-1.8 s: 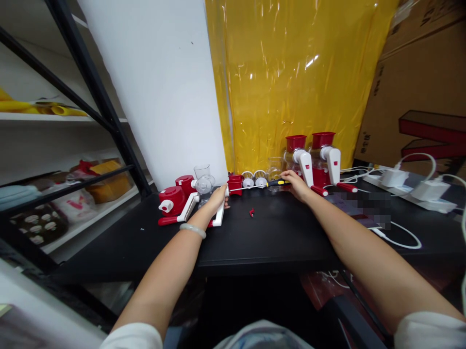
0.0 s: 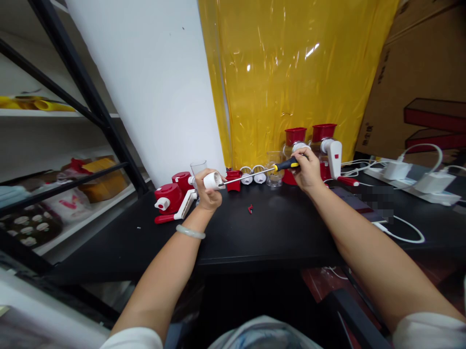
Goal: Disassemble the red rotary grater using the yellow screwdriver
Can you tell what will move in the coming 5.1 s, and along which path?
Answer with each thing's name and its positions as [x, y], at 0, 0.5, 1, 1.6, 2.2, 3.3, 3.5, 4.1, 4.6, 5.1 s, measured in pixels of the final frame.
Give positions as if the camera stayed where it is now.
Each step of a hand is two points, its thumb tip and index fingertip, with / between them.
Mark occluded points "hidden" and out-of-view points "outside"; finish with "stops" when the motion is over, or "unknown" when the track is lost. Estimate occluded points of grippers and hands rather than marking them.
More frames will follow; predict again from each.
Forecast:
yellow and black screwdriver: [265, 171] [264, 171] [264, 178] [263, 182] stops
white crank handle with red grip: [212, 184] [221, 186] [222, 201] [221, 207] stops
left hand: [204, 180]/[211, 173] [217, 171]/[222, 173] [223, 174]/[227, 183] [226, 179]/[229, 188] [227, 179]/[230, 189] [226, 180]/[228, 187] stops
right hand: [293, 152]/[295, 157] [286, 156]/[289, 164] [285, 163]/[286, 170] [281, 171]/[283, 176] [280, 170]/[283, 177] [276, 171]/[281, 180] [275, 172]/[280, 175] [277, 169]/[282, 180] [275, 173]/[279, 175] [280, 168]/[281, 179]

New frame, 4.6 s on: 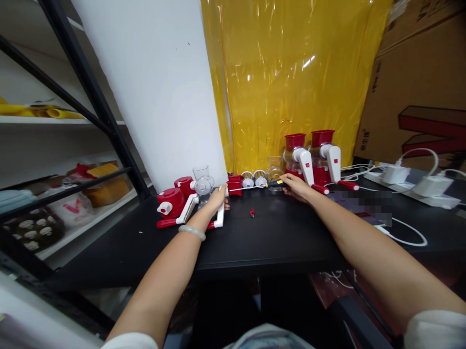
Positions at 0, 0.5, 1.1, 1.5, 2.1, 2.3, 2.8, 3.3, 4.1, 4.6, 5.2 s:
yellow and black screwdriver: [262, 185] [263, 186] [263, 185] [262, 184] [261, 181] [260, 179] [262, 175] [262, 175] stops
white crank handle with red grip: [221, 210] [221, 211] [221, 211] [221, 211] [220, 204] [219, 203] [220, 202] [218, 194] [212, 190] [208, 187] [207, 186]
left hand: [225, 184]/[227, 190] [227, 183]/[228, 191] [226, 184]/[229, 191] [227, 185]/[230, 192] [223, 175]/[225, 181] [221, 174]/[224, 180] [223, 176]/[225, 182] [217, 175]/[221, 177] unknown
right hand: [276, 177]/[280, 179] [281, 172]/[282, 183] [277, 175]/[281, 179] [278, 177]/[282, 176] [279, 169]/[285, 181] [277, 170]/[282, 178] [281, 166]/[284, 165] [283, 162]/[286, 171] [301, 148]/[291, 160] [292, 156]/[293, 157] [293, 159]/[291, 157]

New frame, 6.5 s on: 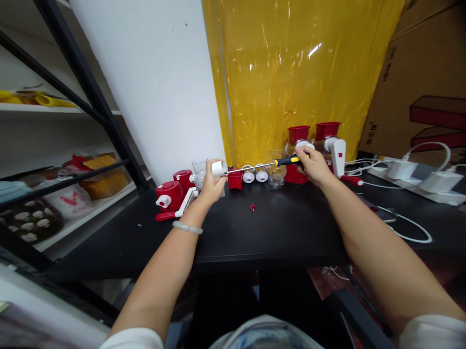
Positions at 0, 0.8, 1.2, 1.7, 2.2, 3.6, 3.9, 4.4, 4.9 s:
left hand: [224, 178]/[221, 163] [222, 180]/[221, 165] [222, 180]/[221, 166] [221, 180]/[220, 166] [221, 180]/[221, 166] [227, 181]/[215, 176] [224, 178]/[213, 174] [227, 180]/[214, 174] [221, 177]/[209, 173]
right hand: [294, 147]/[295, 158] [289, 161]/[290, 156] [287, 153]/[289, 170] [284, 159]/[289, 165] [285, 165]/[288, 158] [304, 149]/[304, 135] [308, 140]/[296, 143] [300, 149]/[298, 145] [306, 150]/[294, 150]

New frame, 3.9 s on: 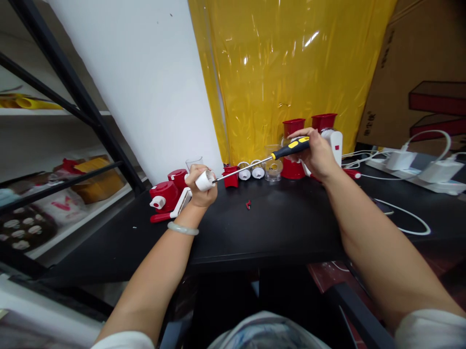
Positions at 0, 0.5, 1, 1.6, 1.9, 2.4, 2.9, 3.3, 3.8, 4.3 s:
white crank handle with red grip: [205, 182] [206, 183] [203, 180] [200, 179] [200, 178] [213, 175] [219, 181] [218, 176] [206, 171] [205, 172]
left hand: [217, 177]/[203, 173] [220, 179]/[205, 173] [214, 176]/[201, 172] [213, 176]/[197, 173] [209, 176]/[196, 170] [219, 173]/[212, 162] [228, 173]/[225, 158] [227, 172]/[218, 161] [217, 170]/[203, 163] [217, 170]/[201, 164]
right hand: [301, 133]/[290, 138] [294, 144]/[292, 139] [299, 144]/[288, 145] [286, 151]/[284, 150] [287, 157]/[287, 149] [286, 143]/[284, 153] [300, 138]/[296, 143] [307, 138]/[300, 144] [304, 138]/[296, 145] [302, 140]/[294, 146]

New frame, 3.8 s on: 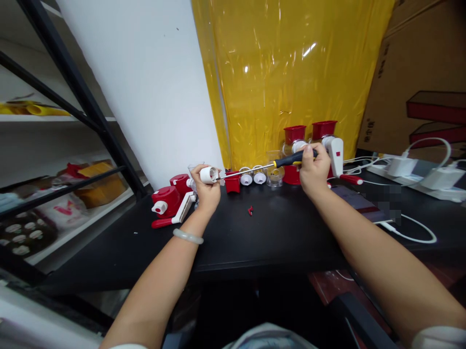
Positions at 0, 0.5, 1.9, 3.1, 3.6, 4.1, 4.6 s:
yellow and black screwdriver: [269, 166] [268, 166] [266, 168] [264, 168] [261, 170] stops
white crank handle with red grip: [209, 176] [208, 177] [217, 196] stops
left hand: [220, 176]/[206, 168] [220, 175]/[204, 169] [225, 188]/[221, 176] stops
right hand: [306, 145]/[298, 151] [304, 146]/[296, 152] [284, 156]/[285, 156] [283, 158]/[286, 158] [281, 157]/[284, 166] [279, 164]/[282, 161] [281, 160]/[286, 171]

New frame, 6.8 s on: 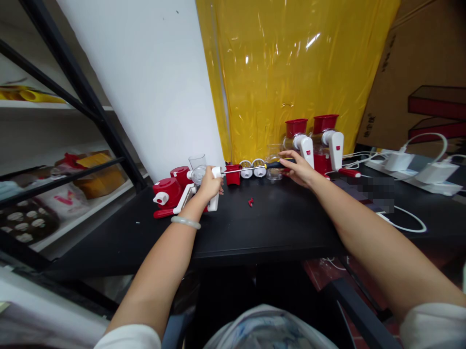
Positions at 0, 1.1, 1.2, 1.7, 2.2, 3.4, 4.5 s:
right hand: [280, 159]/[281, 156] [282, 157]/[283, 153] [285, 150]/[283, 157] [278, 159]/[280, 159] [282, 157]/[286, 154] [289, 150]/[286, 152] [285, 160]/[287, 155]

